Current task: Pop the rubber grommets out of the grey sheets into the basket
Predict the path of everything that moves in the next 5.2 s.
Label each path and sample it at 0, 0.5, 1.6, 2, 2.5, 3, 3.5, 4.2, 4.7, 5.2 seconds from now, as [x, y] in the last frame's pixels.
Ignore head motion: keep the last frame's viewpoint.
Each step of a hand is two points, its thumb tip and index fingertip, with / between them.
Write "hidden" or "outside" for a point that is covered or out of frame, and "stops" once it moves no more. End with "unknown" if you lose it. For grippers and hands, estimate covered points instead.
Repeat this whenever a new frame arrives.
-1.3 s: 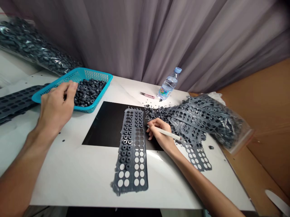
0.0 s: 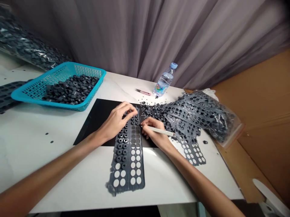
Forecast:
black rubber grommet: [137, 124] [139, 124] [132, 120] [134, 122] [64, 78] hidden hidden hidden hidden hidden
left hand: [137, 114]/[137, 115] [139, 123]/[141, 123] [132, 116]/[137, 119] [131, 118]/[138, 121] [65, 79]/[71, 75] [125, 112]/[129, 112] [134, 122]/[136, 123] [134, 119]/[134, 121] [134, 125]/[137, 124] [134, 128]/[137, 127]
right hand: [143, 126]/[143, 127] [144, 125]/[143, 126] [147, 120]/[147, 123] [147, 120]/[147, 123] [143, 125]/[142, 125] [141, 126]/[140, 126] [141, 125]/[140, 126] [141, 124]/[140, 125] [141, 126]/[140, 128] [140, 127]/[139, 128]

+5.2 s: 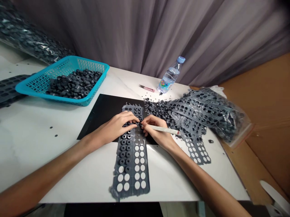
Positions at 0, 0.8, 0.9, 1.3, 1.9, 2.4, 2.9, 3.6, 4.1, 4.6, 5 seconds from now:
white craft knife: [162, 129] [167, 129] [167, 128] [166, 127] [165, 127] [158, 136] [153, 141] [154, 140] [145, 143] stops
black rubber grommet: [138, 124] [129, 108] [131, 113] [135, 119] [137, 121] [137, 120] [135, 118] [136, 121] [134, 117] [132, 118] [132, 120]
left hand: [137, 124]/[140, 123] [128, 104]/[132, 106] [130, 110]/[134, 110] [134, 116]/[140, 118] [135, 119]/[142, 121] [134, 120]/[142, 119] [133, 119]/[141, 117] [134, 122]/[144, 119] [138, 123]/[143, 118] stops
right hand: [143, 124]/[143, 125] [146, 121]/[145, 122] [148, 119]/[147, 120] [147, 119]/[147, 121] [148, 118]/[147, 121] [143, 124]/[142, 123] [144, 126]/[139, 123] [144, 126]/[139, 124] [149, 117]/[140, 110] [146, 87]/[148, 87] [151, 86]/[149, 86]

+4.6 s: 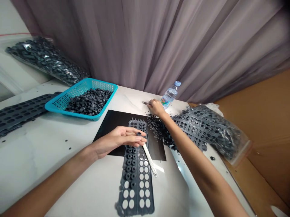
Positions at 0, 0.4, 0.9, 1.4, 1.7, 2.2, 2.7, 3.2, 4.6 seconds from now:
pink thread snips: [148, 104] [151, 102] [156, 132] [154, 138] [155, 140] [156, 142] stops
black rubber grommet: [139, 134] [138, 135] [140, 135] [142, 137] [144, 140] [144, 141] [145, 141] [146, 139] [147, 141]
left hand: [144, 138]/[147, 135] [143, 137]/[147, 133] [142, 135]/[149, 132] [142, 141]/[152, 132] [141, 142]/[155, 133] [142, 142]/[155, 133] [142, 142]/[153, 134] [142, 141]/[149, 137] [144, 143]/[153, 138]
right hand: [149, 104]/[150, 103] [154, 103]/[152, 103] [159, 137]/[153, 130] [158, 142]/[152, 134] [158, 145]/[153, 134] [157, 147]/[155, 134] stops

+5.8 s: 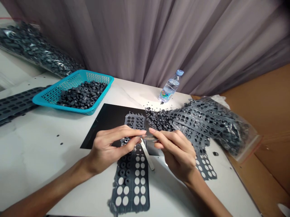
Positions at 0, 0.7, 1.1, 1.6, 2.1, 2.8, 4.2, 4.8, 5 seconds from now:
white craft knife: [146, 154] [146, 154] [146, 154] [146, 154] [146, 154] [146, 154] [161, 152] [177, 138] [175, 136]
pink thread snips: [151, 139] [149, 139] [159, 137] [162, 132] [164, 125] [149, 98] stops
left hand: [138, 139]/[147, 133] [139, 139]/[149, 134] [141, 140]/[150, 135] [138, 141]/[147, 132] [138, 145]/[146, 132] unknown
right hand: [157, 142]/[153, 129] [155, 143]/[150, 130] [165, 141]/[164, 129] [167, 135]/[164, 122] [170, 129]/[167, 117] [148, 97]/[150, 95] [158, 139]/[148, 135] [157, 127]/[153, 130] [153, 129]/[153, 133]

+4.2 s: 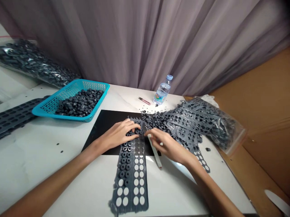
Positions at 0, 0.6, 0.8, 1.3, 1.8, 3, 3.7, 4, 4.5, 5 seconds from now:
white craft knife: [155, 151] [168, 137] [166, 135] [162, 140] [161, 140] stops
black rubber grommet: hidden [138, 132] [138, 132] [141, 133] [142, 134] [122, 121] [134, 132] [137, 134] [133, 132] [65, 103]
left hand: [139, 135]/[141, 130] [139, 135]/[141, 132] [140, 133]/[142, 132] [140, 132]/[141, 133] [140, 134]/[142, 134] [115, 110]/[124, 116] [126, 118]/[137, 129] [130, 123]/[140, 133] [129, 119]/[136, 128] [72, 96]/[80, 103]
right hand: [154, 139]/[144, 137] [151, 128]/[149, 131] [148, 131]/[149, 134] [147, 136]/[146, 136] stops

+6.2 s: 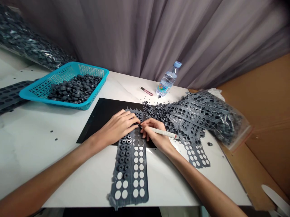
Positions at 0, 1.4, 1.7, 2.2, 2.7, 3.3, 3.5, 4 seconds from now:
black rubber grommet: [139, 125] [133, 117] [133, 117] [133, 117] [130, 113] [69, 91] hidden hidden
left hand: [138, 125]/[139, 124] [129, 118]/[135, 116] [131, 118]/[136, 113] [131, 118]/[136, 113] [128, 113]/[132, 110] [77, 85]/[82, 76] [127, 107]/[130, 106] [143, 120]/[144, 122]

